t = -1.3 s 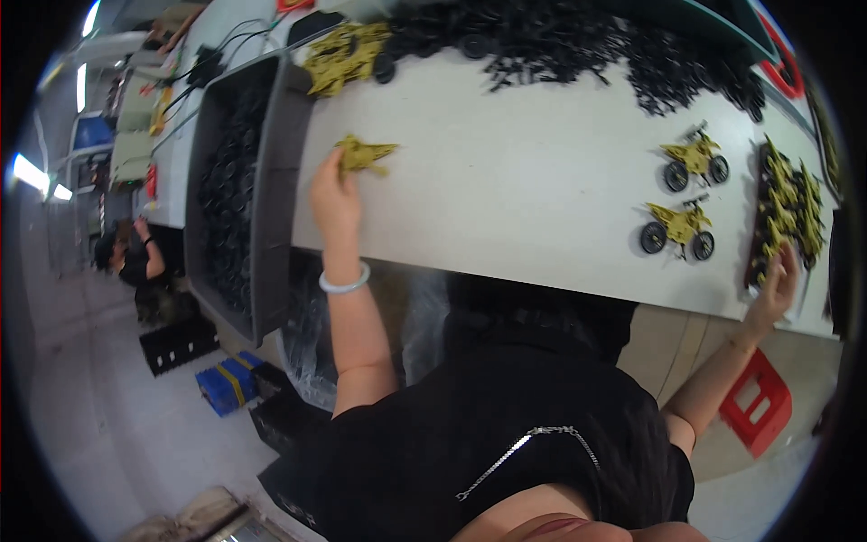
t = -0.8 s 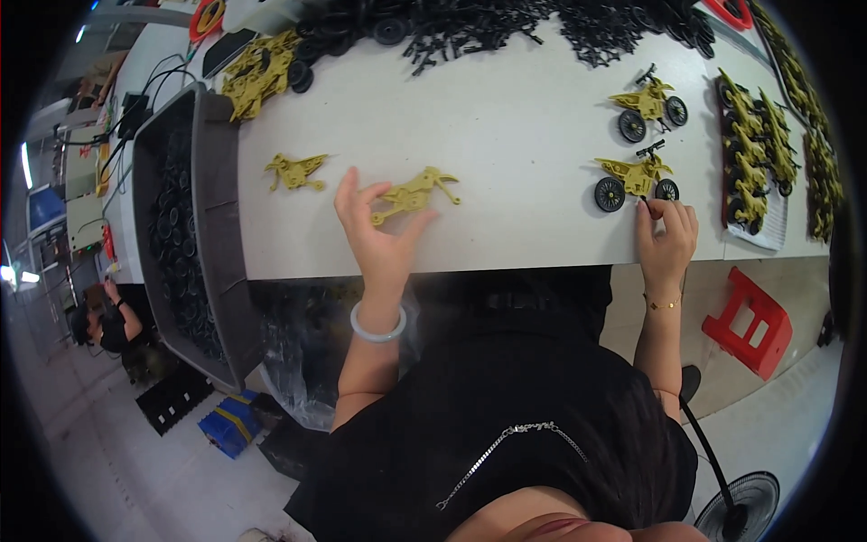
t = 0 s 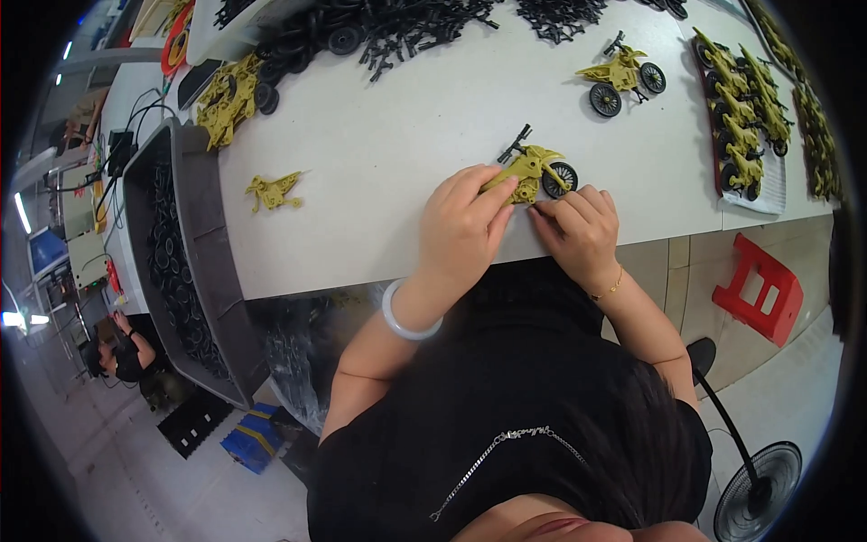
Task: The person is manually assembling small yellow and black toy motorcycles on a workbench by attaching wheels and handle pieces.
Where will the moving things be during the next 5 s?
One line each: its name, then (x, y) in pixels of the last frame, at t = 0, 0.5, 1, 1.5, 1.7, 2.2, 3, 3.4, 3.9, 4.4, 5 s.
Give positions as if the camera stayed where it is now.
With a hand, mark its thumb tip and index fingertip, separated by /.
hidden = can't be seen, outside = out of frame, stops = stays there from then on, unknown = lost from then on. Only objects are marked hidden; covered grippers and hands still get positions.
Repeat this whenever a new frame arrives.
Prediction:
yellow toy motorcycle with black wheels: (526, 173) (513, 180) (511, 182) (499, 207) (492, 215) (487, 219) (529, 226) (551, 247) (795, 167) (774, 144) (780, 150)
yellow motorcycle body half shell: (522, 176) (519, 179) (516, 181) (507, 206) (502, 212) (495, 217) (529, 230) (555, 251) (796, 167) (774, 144) (780, 150)
yellow motorcycle body half shell: (274, 191) (274, 191) (274, 191) (274, 191) (274, 191) (274, 191) (274, 191) (274, 191) (274, 191) (274, 191) (310, 190)
left hand: (506, 209)/(511, 181) (505, 214)/(504, 188) (505, 216)/(500, 193) (501, 229)/(484, 178) (501, 240)/(498, 193) (498, 229)/(495, 207) (498, 254)/(481, 206) (501, 260)/(504, 228) (487, 249)/(491, 212) (445, 219)/(443, 193) (325, 192)/(290, 173)
right hand: (536, 213)/(547, 214) (534, 214)/(546, 216) (535, 214)/(547, 217) (536, 229)/(543, 221) (537, 242)/(540, 229) (532, 249)/(532, 231) (559, 240)/(556, 203) (578, 262)/(579, 229) (810, 189)/(807, 176) (788, 167)/(794, 165) (642, 87)/(651, 55)

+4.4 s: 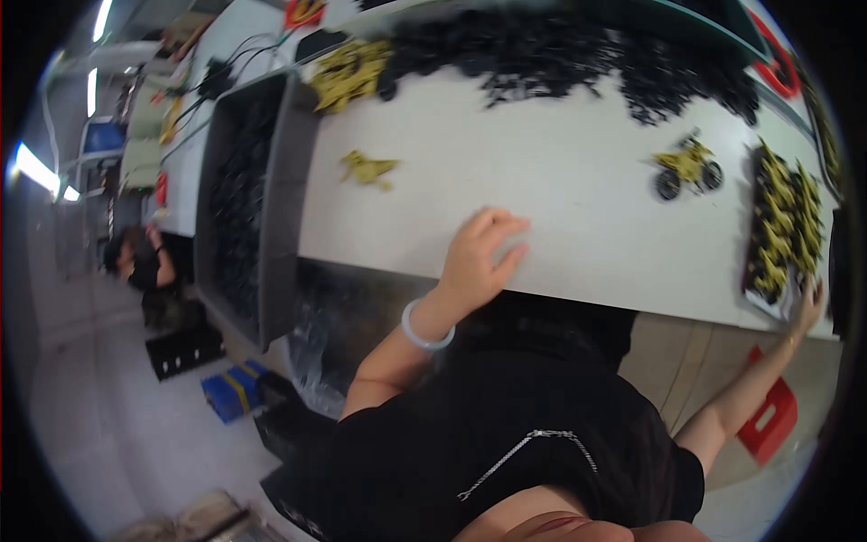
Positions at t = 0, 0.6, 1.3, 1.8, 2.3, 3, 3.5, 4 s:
yellow toy motorcycle with black wheels: (687, 167) (687, 167) (600, 194) (586, 216) (578, 216) (562, 239) (549, 245) (565, 268)
yellow motorcycle body half shell: (367, 169) (400, 181) (451, 193) (582, 214) (578, 215) (561, 238) (548, 244) (562, 270)
left hand: (506, 244)/(511, 222) (411, 188)/(385, 161) (431, 217)/(432, 187) (563, 231)/(573, 204) (554, 234)/(566, 208) (553, 248)/(556, 218) (552, 262)/(552, 238) (557, 280)/(551, 256)
right hand: (813, 284)/(820, 284) (696, 181)/(711, 154) (610, 234)/(620, 226) (586, 253)/(591, 256) (584, 253)/(588, 252) (585, 270)/(588, 260) (578, 280)/(578, 274) (567, 284)/(571, 256)

